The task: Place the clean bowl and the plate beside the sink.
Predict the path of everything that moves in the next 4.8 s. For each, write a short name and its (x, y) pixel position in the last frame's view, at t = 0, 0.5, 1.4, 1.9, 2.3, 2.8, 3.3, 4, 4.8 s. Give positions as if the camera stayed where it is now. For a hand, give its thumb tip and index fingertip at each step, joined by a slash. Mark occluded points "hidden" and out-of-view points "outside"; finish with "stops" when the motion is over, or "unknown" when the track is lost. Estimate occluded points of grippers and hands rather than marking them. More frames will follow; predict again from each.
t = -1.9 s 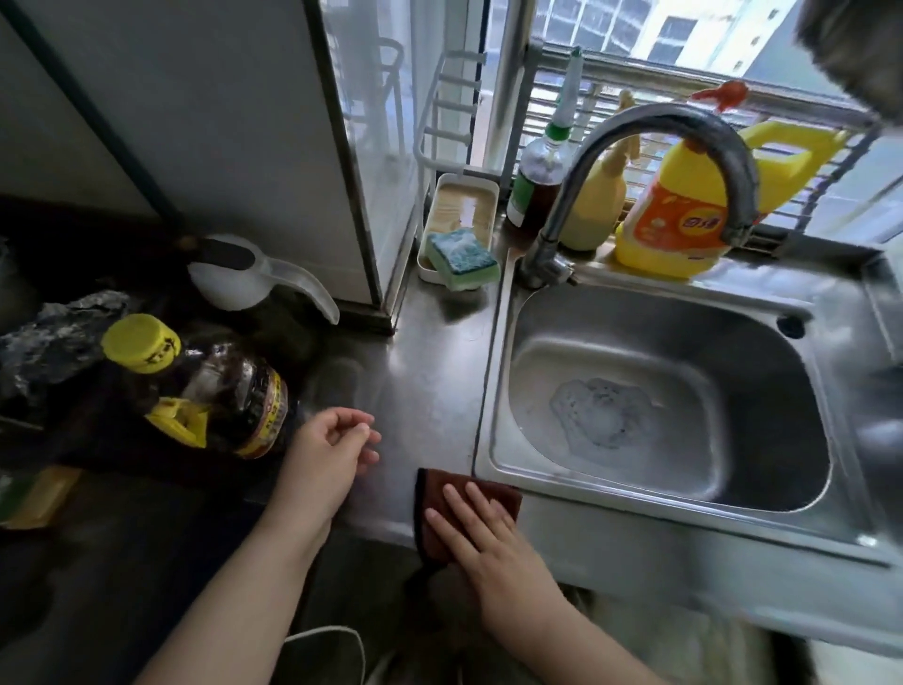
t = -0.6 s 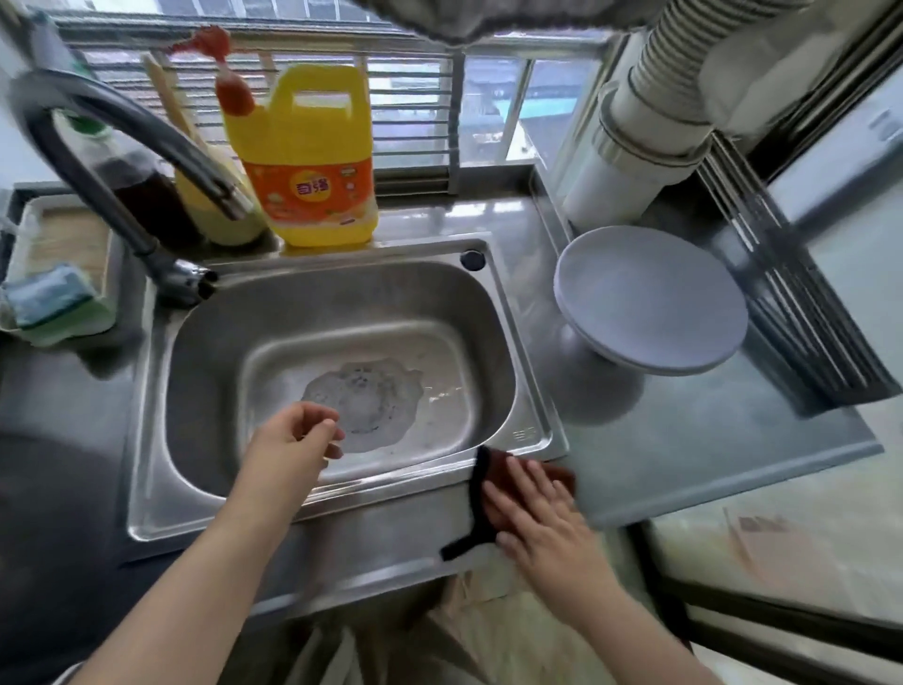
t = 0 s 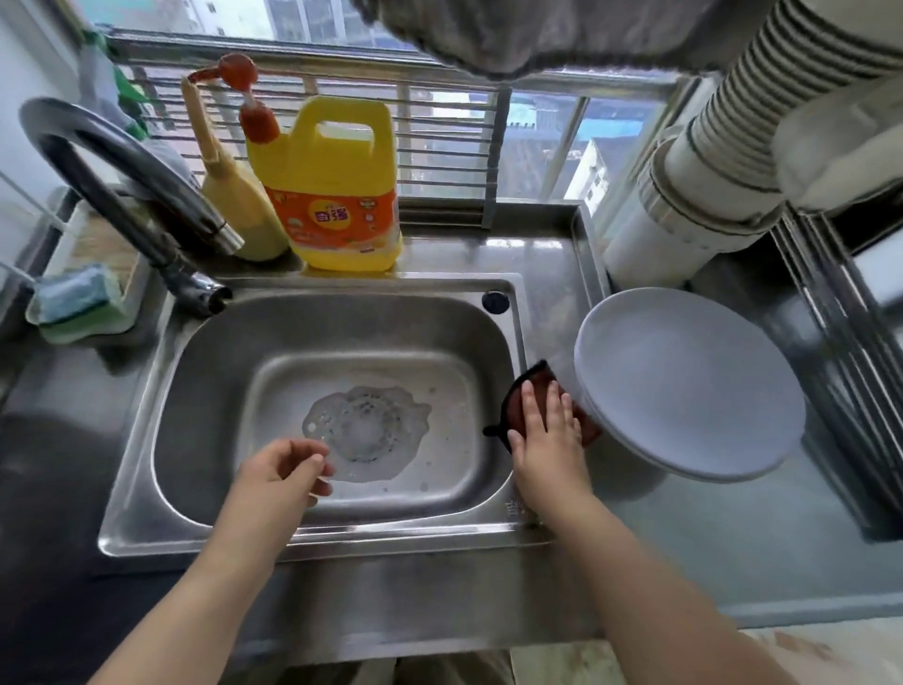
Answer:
dark red cloth with black trim: (547, 410) (542, 404) (567, 481) (590, 486) (647, 518) (753, 503) (756, 360) (780, 437) (778, 531)
left hand: (315, 458)/(330, 454) (404, 400)/(416, 402) (493, 410)/(504, 417) (545, 376)/(544, 387) (597, 375)/(610, 371) (720, 379)/(757, 382) (733, 335)/(755, 339) (697, 356)/(729, 355) (656, 371)/(696, 375)
right hand: (513, 424)/(534, 377) (553, 434)/(543, 382) (684, 519)/(678, 506) (594, 516)/(595, 455) (639, 550)/(601, 495) (720, 512)/(713, 460) (726, 364)/(730, 328) (747, 450)/(736, 405) (743, 524)/(759, 479)

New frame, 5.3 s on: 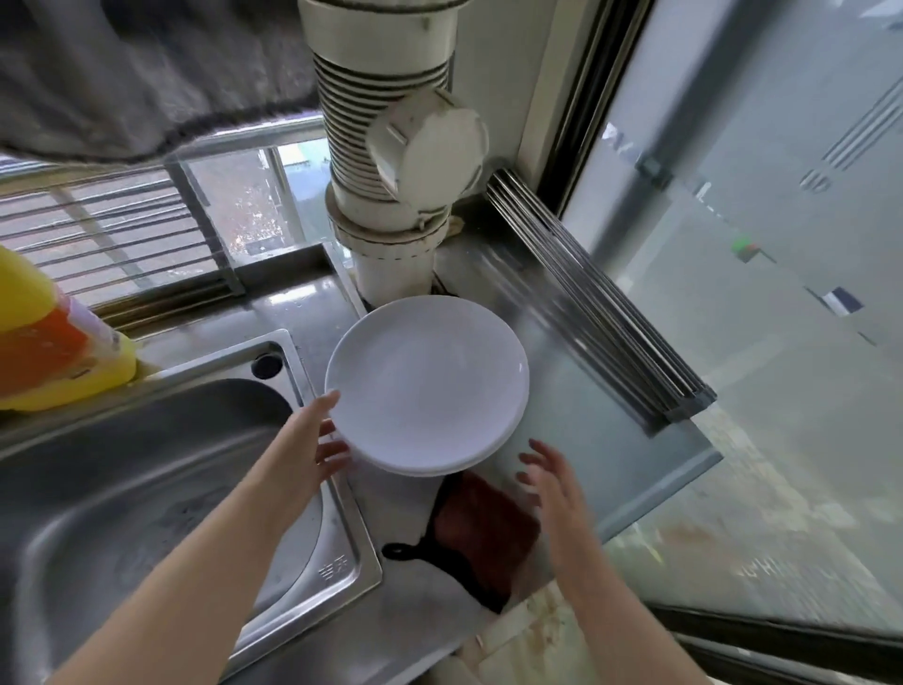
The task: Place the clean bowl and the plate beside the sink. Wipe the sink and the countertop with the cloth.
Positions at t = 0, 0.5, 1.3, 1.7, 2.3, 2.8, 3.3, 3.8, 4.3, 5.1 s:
dark red cloth with black trim: (478, 534) (478, 534) (478, 534) (478, 534) (478, 534) (478, 534) (462, 464) (382, 442) (323, 436) (174, 345)
stack of white plates: (427, 384) (434, 385) (589, 407) (545, 388) (525, 356) stops
small white bowl: hidden hidden (438, 386) (379, 360) (491, 327) (528, 323) (537, 324) stops
left hand: (340, 393)/(348, 408) (369, 396)/(374, 365) (416, 403)/(414, 398) (358, 390)/(358, 374) (461, 344)/(465, 330) (502, 328)/(480, 325) (330, 420)/(340, 409) (211, 465)/(224, 454) (184, 487)/(194, 477) (69, 488)/(70, 471)
right hand: (521, 461)/(518, 441) (500, 393)/(483, 390) (648, 442)/(639, 426) (601, 420)/(595, 411) (572, 385)/(570, 390) (568, 411)/(577, 385) (442, 485)/(446, 445) (383, 461)/(348, 429) (322, 456)/(311, 408) (143, 367)/(134, 332)

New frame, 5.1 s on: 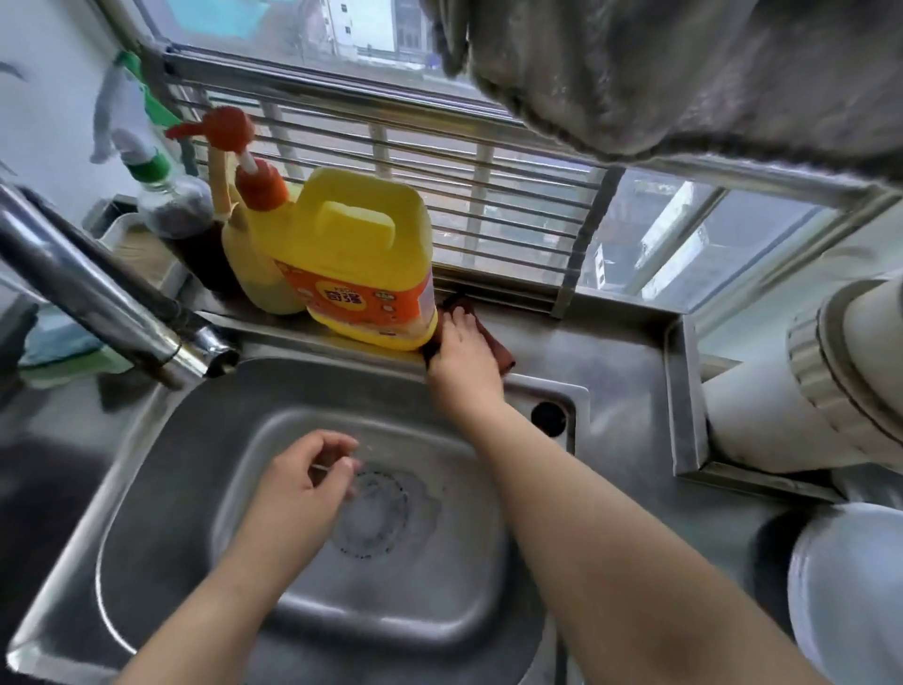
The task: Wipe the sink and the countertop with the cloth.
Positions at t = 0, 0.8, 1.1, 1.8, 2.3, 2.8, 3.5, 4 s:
dark red cloth with black trim: (471, 339) (395, 377) (419, 387) (522, 607) outside outside (85, 532) (133, 453)
left hand: (349, 461)/(361, 450) (343, 349)/(332, 284) (338, 349)/(328, 296) (356, 462)/(370, 450) (306, 505)/(316, 507) (237, 562)/(249, 551) outside (0, 502)/(11, 490)
right hand: (439, 349)/(447, 305) (375, 409)/(367, 349) (423, 416)/(395, 389) (507, 652)/(487, 628) outside/(500, 684) outside (46, 551)/(126, 495) (111, 456)/(170, 418)

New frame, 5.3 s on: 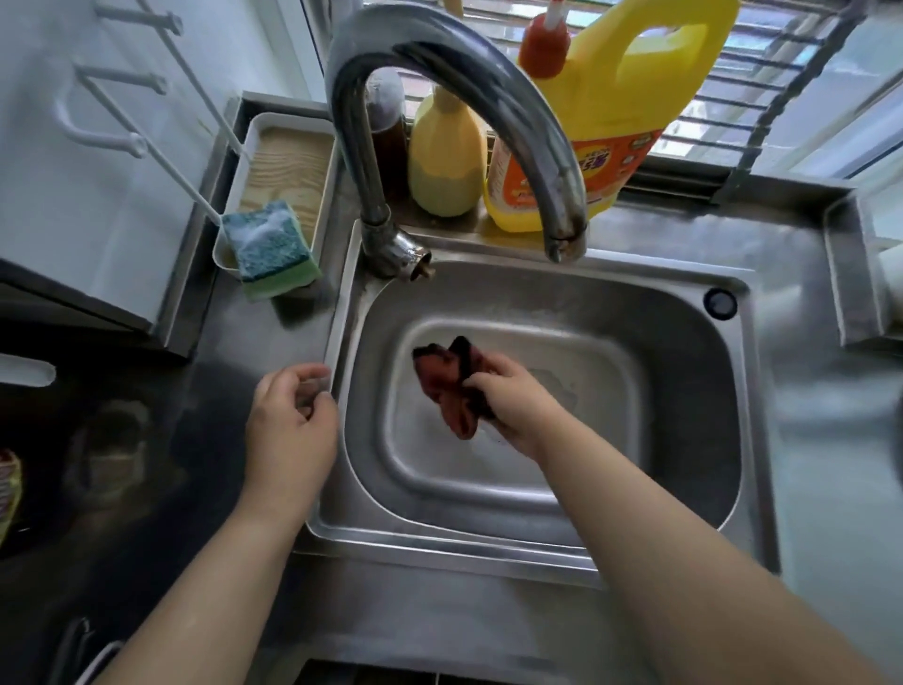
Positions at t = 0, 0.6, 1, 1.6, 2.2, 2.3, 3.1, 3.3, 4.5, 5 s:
dark red cloth with black trim: (451, 383) (635, 533) (499, 521) (371, 393) (571, 300) (512, 293) (685, 393) (674, 384) (430, 303) (589, 310)
left hand: (320, 391)/(331, 368) (323, 385)/(334, 367) (350, 387)/(368, 378) (312, 387)/(328, 372) (443, 369)/(460, 361) (459, 381)/(473, 372) (533, 411)/(543, 406) (523, 418)/(531, 413) (383, 373)/(396, 361) (437, 419)/(454, 409)
right hand: (470, 385)/(454, 361) (608, 531)/(609, 526) (489, 517)/(477, 516) (368, 364)/(344, 376) (569, 301)/(564, 275) (541, 304)/(526, 279) (668, 426)/(656, 410) (656, 399)/(652, 383) (423, 296)/(412, 285) (576, 326)/(578, 305)

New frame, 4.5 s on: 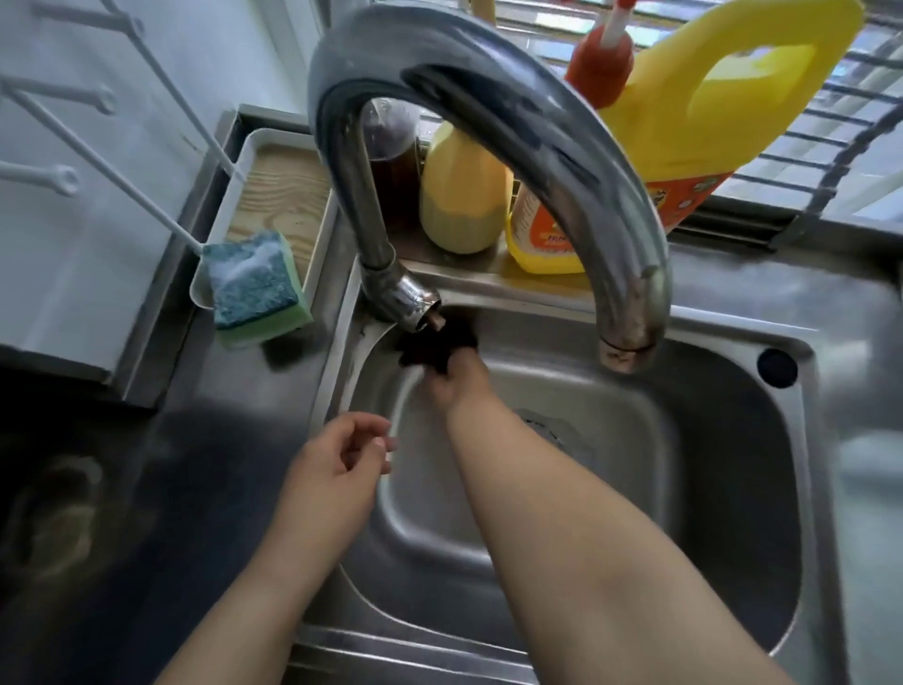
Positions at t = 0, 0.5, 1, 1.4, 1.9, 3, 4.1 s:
dark red cloth with black trim: (439, 343) (620, 361) (614, 411) (398, 447) (478, 382) (425, 571) (468, 536)
left hand: (379, 439)/(394, 428) (440, 492)/(460, 485) (414, 481)/(433, 473) (359, 483)/(380, 473) (396, 475)/(415, 466) (367, 519)/(388, 507) (431, 523)/(442, 453)
right hand: (431, 335)/(420, 323) (604, 378)/(607, 356) (626, 434)/(612, 383) (403, 475)/(394, 441) (477, 404)/(449, 380) (407, 555)/(421, 547) (486, 547)/(477, 514)

